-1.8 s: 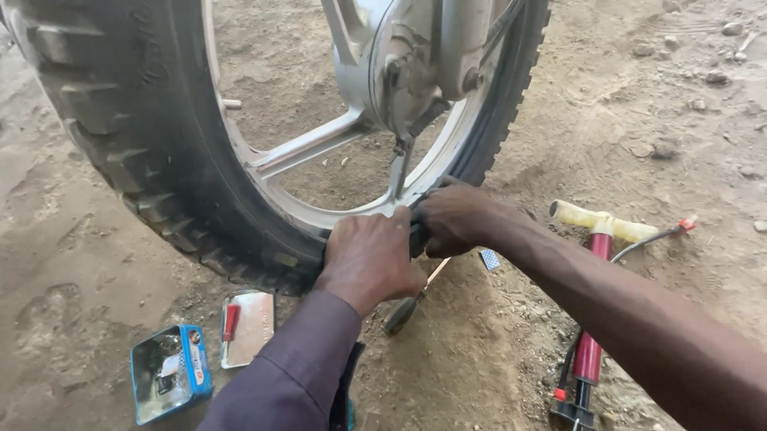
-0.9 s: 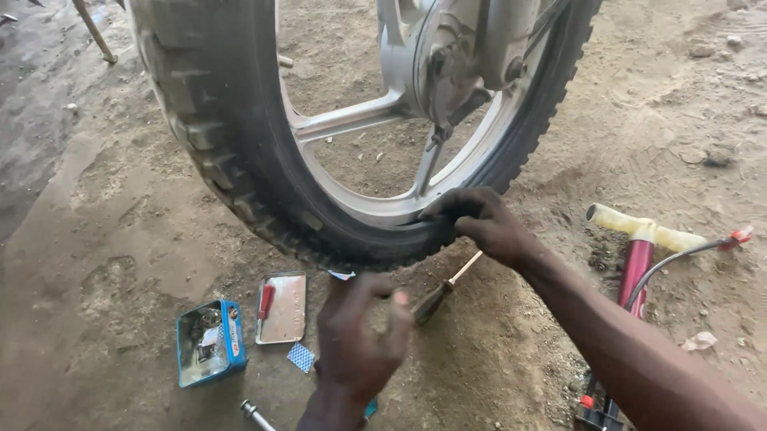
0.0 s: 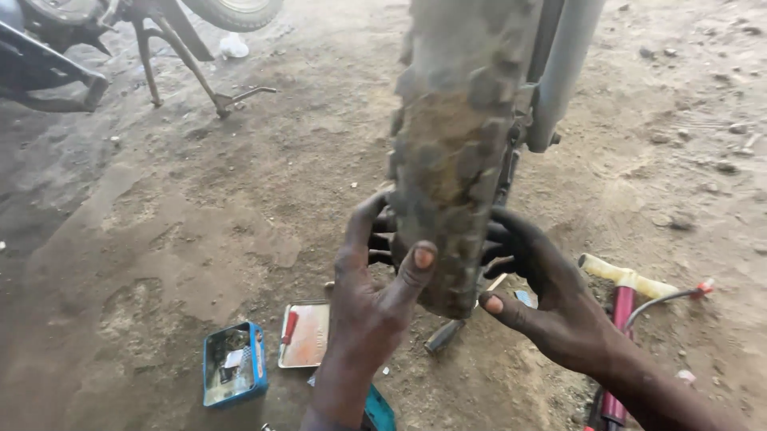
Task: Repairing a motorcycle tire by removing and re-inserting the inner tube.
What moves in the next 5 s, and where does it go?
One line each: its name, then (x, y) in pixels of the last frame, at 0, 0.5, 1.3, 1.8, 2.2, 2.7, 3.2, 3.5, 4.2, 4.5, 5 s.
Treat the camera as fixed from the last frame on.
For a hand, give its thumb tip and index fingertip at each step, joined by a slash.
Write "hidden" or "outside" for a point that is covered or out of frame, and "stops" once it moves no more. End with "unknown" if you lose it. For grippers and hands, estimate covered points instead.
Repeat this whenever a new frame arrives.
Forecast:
motorcycle wheel with knobby tire: (455, 156) (610, 136) (614, 159) (514, 154) (535, 156) (486, 158) (517, 171) (529, 179) (511, 171) (520, 179) (536, 168)
left hand: (439, 252)/(404, 196) (573, 343)/(521, 232) (615, 343)/(558, 221) (491, 265)/(485, 186) (464, 242)/(475, 176) (476, 308)/(473, 259) (447, 287)/(476, 238) (459, 287)/(486, 248) (425, 207)/(465, 176) (451, 294)/(479, 271) (442, 254)/(479, 211)
right hand: (484, 298)/(486, 210) (742, 144)/(675, 94) (713, 219)/(624, 175) (483, 326)/(489, 268) (522, 290)/(508, 241) (497, 280)/(474, 220) (552, 302)/(514, 229) (536, 310)/(498, 287) (531, 305)/(519, 229) (489, 328)/(488, 308) (562, 291)/(518, 260)

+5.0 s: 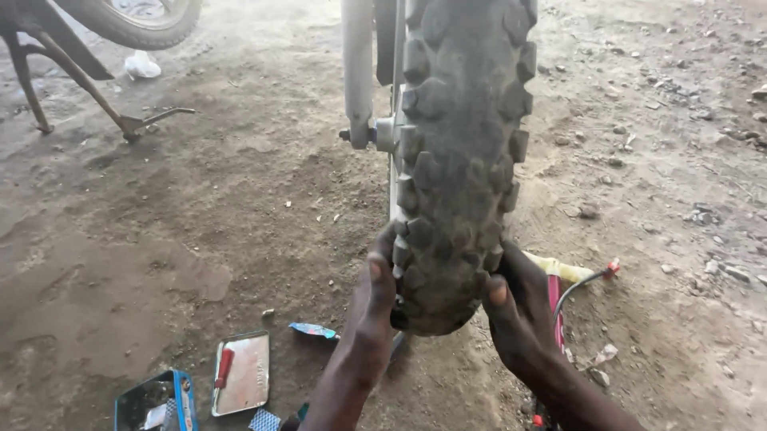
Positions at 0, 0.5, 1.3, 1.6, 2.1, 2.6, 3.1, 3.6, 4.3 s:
motorcycle wheel with knobby tire: (458, 165) (472, 173) (468, 192) (469, 197) (468, 202) (468, 207) (470, 207) (467, 206) (419, 203)
left hand: (373, 259)/(411, 214) (414, 266)/(447, 239) (408, 257)/(444, 234) (399, 262)/(436, 235) (395, 262)/(431, 231) (396, 260)/(434, 235) (400, 261)/(437, 230) (397, 241)/(454, 230) (353, 209)/(389, 211)
right hand: (494, 283)/(453, 259) (478, 322)/(441, 284) (464, 321)/(446, 283) (457, 326)/(454, 283) (451, 318)/(450, 280) (451, 314)/(455, 288) (455, 320)/(455, 282) (479, 315)/(452, 242) (457, 307)/(396, 261)

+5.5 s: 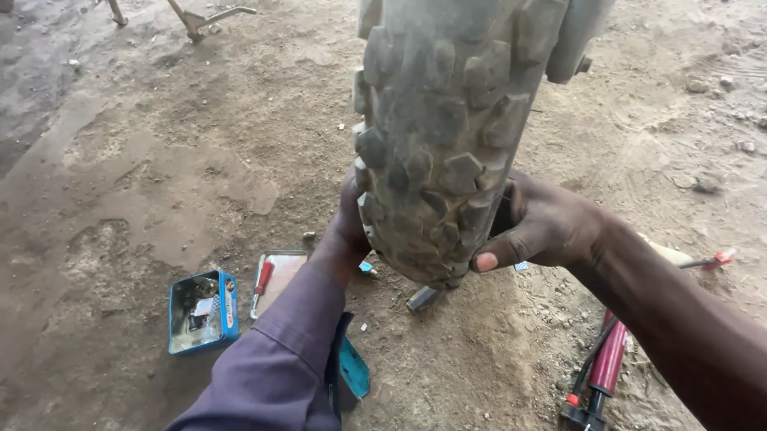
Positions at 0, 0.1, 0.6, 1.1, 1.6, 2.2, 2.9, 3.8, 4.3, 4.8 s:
motorcycle wheel with knobby tire: (443, 138) (439, 139) (439, 133) (427, 140) (483, 141) (474, 149) (439, 144) stops
long screwdriver with black handle: (427, 295) (427, 295) (427, 295) (427, 295) (436, 322) hidden hidden hidden hidden outside
left hand: (361, 202)/(388, 201) (360, 205)/(388, 204) (379, 211)/(405, 210) (406, 158)/(443, 164) (396, 151)/(444, 172) (375, 140)/(461, 115) (354, 127)/(424, 101) (350, 128)/(421, 105) (349, 124)/(428, 103) (356, 124)/(415, 96)
right hand: (460, 281)/(410, 203) (458, 274)/(408, 199) (451, 245)/(411, 174) (494, 246)/(489, 259) (450, 285)/(468, 275) (502, 416)/(494, 363) outside/(501, 406) outside/(499, 422) outside/(485, 427) outside/(504, 411)

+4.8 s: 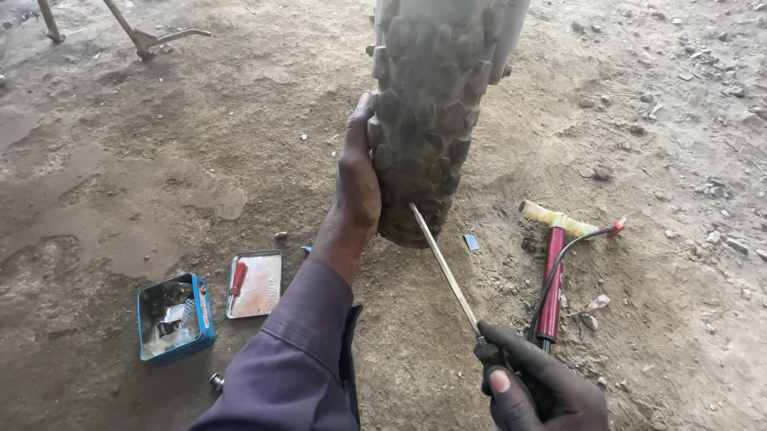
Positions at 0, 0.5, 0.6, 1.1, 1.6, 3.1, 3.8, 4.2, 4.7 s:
motorcycle wheel with knobby tire: (425, 120) (425, 113) (424, 114) (430, 118) (431, 119) (436, 131) (444, 126) (443, 125) (418, 120)
long screwdriver with black handle: (469, 316) (486, 291) (487, 288) (480, 291) (479, 301) (518, 262) (526, 286) (533, 284) (517, 238)
left hand: (366, 100)/(405, 83) (345, 81)/(376, 67) (344, 79)/(383, 69) (347, 81)/(362, 72) (350, 82)/(367, 70) (341, 92)/(343, 74) (353, 90)/(354, 74) (356, 85)/(385, 70) (323, 88)/(336, 74)
right hand: (490, 371)/(490, 328) (505, 323)/(497, 308) (507, 314)/(499, 306) (500, 339)/(499, 310) (498, 351)/(500, 317) (550, 285)/(536, 282) (559, 330)/(555, 295) (570, 329)/(560, 292) (549, 273)/(539, 255)

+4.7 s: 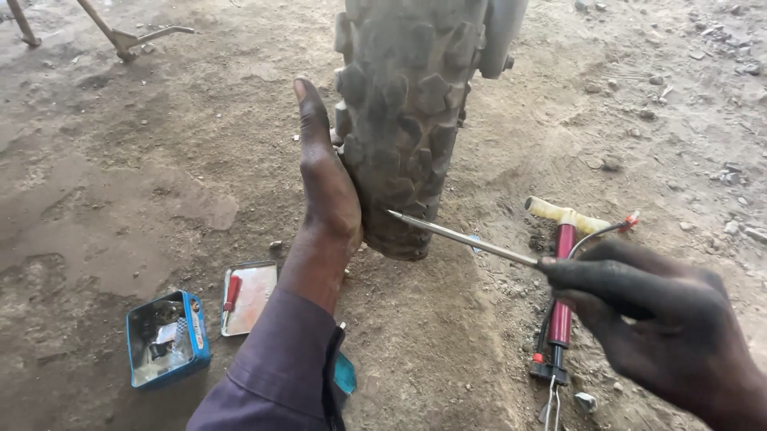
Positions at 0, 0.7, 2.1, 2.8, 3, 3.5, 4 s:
motorcycle wheel with knobby tire: (405, 126) (401, 129) (420, 122) (443, 125) (438, 124) (434, 123) (401, 116)
long screwdriver with black handle: (521, 259) (520, 226) (532, 272) (536, 256) (553, 259) (550, 262) (517, 245)
left hand: (292, 96)/(313, 75) (294, 91)/(307, 69) (316, 91)/(348, 75) (339, 100)/(418, 106) (342, 110)/(368, 88) (392, 221)/(394, 229) (422, 235)/(389, 227)
right hand: (558, 293)/(547, 274) (551, 245)/(543, 235) (575, 305)/(563, 274) (564, 278)/(553, 265) (591, 285)/(574, 265) (601, 286)/(571, 266) (559, 269)/(536, 250)

